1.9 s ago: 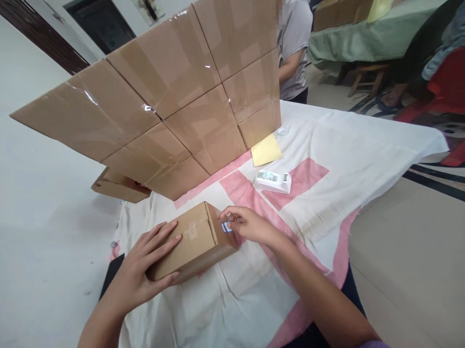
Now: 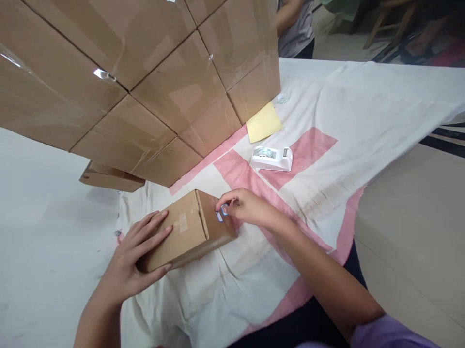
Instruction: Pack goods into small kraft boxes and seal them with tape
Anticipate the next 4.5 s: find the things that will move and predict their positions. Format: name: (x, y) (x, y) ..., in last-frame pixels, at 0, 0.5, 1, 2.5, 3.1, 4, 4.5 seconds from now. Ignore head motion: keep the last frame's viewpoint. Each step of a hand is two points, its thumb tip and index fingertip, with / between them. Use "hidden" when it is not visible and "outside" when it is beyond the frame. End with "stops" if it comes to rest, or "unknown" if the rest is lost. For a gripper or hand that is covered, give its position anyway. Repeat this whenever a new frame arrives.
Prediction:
small kraft box: (188, 230) (188, 231) (188, 230) (196, 239) (191, 247) stops
small blue-edged label sticker: (224, 211) (223, 212) (225, 209) (267, 130) stops

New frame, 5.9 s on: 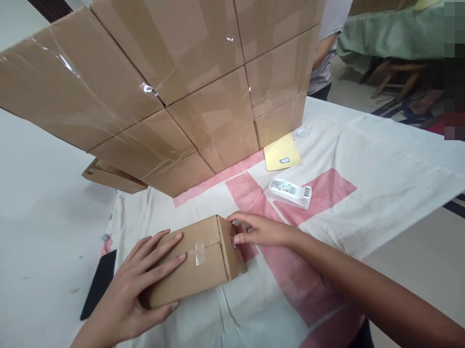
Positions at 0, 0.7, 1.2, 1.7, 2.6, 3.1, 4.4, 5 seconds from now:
small kraft box: (196, 261) (329, 176) (410, 124) (328, 99) stops
small kraft box: (113, 177) (113, 177) (113, 177) (113, 177) (105, 165) (40, 228) (208, 266) (176, 323)
red snack packet: hidden (136, 175) (136, 175) (136, 175) (137, 166) (123, 233) (211, 196) (208, 229)

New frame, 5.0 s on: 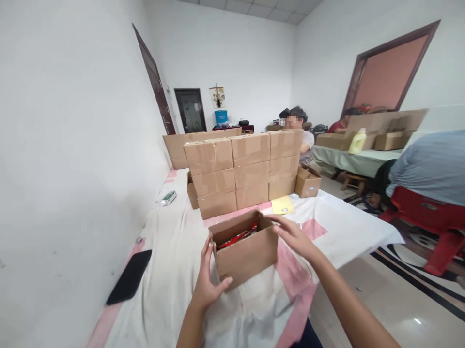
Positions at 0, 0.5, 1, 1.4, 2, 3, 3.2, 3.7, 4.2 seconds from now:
left hand: (229, 275)/(210, 243) (223, 256)/(220, 241) (213, 247)/(207, 232) (250, 250)/(243, 233) (252, 254)/(243, 233) stops
right hand: (273, 224)/(266, 217) (268, 234)/(263, 220) (265, 235)/(263, 214) (273, 232)/(265, 223) (292, 223)/(295, 226) (292, 220)/(295, 223) (294, 221)/(298, 224) (298, 223)/(301, 226) (299, 230)/(303, 231)

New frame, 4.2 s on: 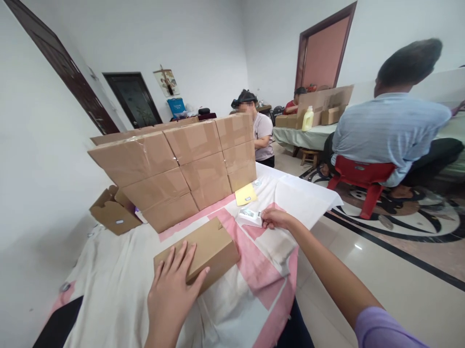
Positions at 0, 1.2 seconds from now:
right hand: (260, 218)/(263, 218) (215, 237)/(210, 217)

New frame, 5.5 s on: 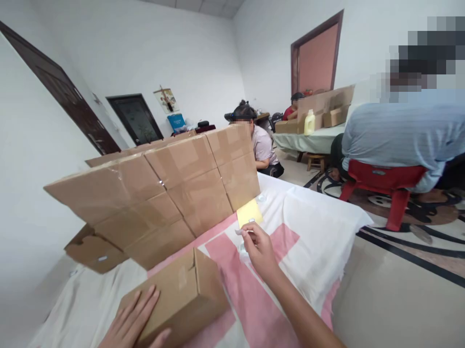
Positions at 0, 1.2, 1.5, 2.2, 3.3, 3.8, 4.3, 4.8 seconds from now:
small kraft box: (177, 300) (178, 298) (179, 297) (180, 301) (178, 303) (175, 312) (311, 198) (266, 175)
small blue-edged label sticker: (239, 232) (215, 281) (216, 280) (219, 288) (218, 290) (243, 235) (259, 200) (269, 178)
left hand: (162, 329)/(158, 294) (170, 327)/(166, 289) (171, 325)/(167, 288) (171, 334)/(169, 293) (171, 333)/(169, 294) (161, 344)/(166, 304) unknown
right hand: (244, 229)/(241, 234) (220, 281)/(216, 281) (221, 281)/(215, 280) (230, 306)/(234, 328) (228, 311)/(239, 329) outside/(206, 275) (307, 213)/(334, 191) (224, 214)/(222, 194)

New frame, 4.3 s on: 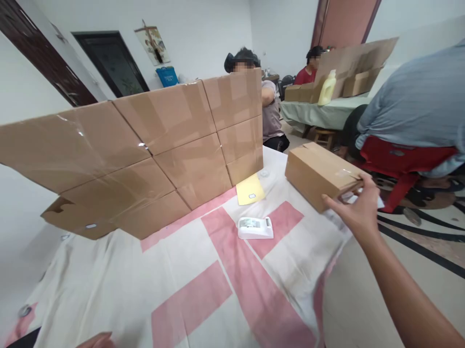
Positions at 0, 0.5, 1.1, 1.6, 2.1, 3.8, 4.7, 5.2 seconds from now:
small kraft box: (323, 177) (273, 148) stops
small kraft box: (76, 218) (76, 218) (70, 210) (78, 210) (80, 209) hidden hidden outside
green and white drink carton: hidden hidden hidden (61, 223) (72, 226) hidden outside (149, 323)
small blue-edged label sticker: (263, 176) (276, 151) stops
right hand: (320, 194)/(359, 170) (223, 188)/(221, 166) (93, 229)/(106, 202) (108, 219)/(106, 206) (87, 219)/(86, 205) outside outside (192, 301)/(177, 294)

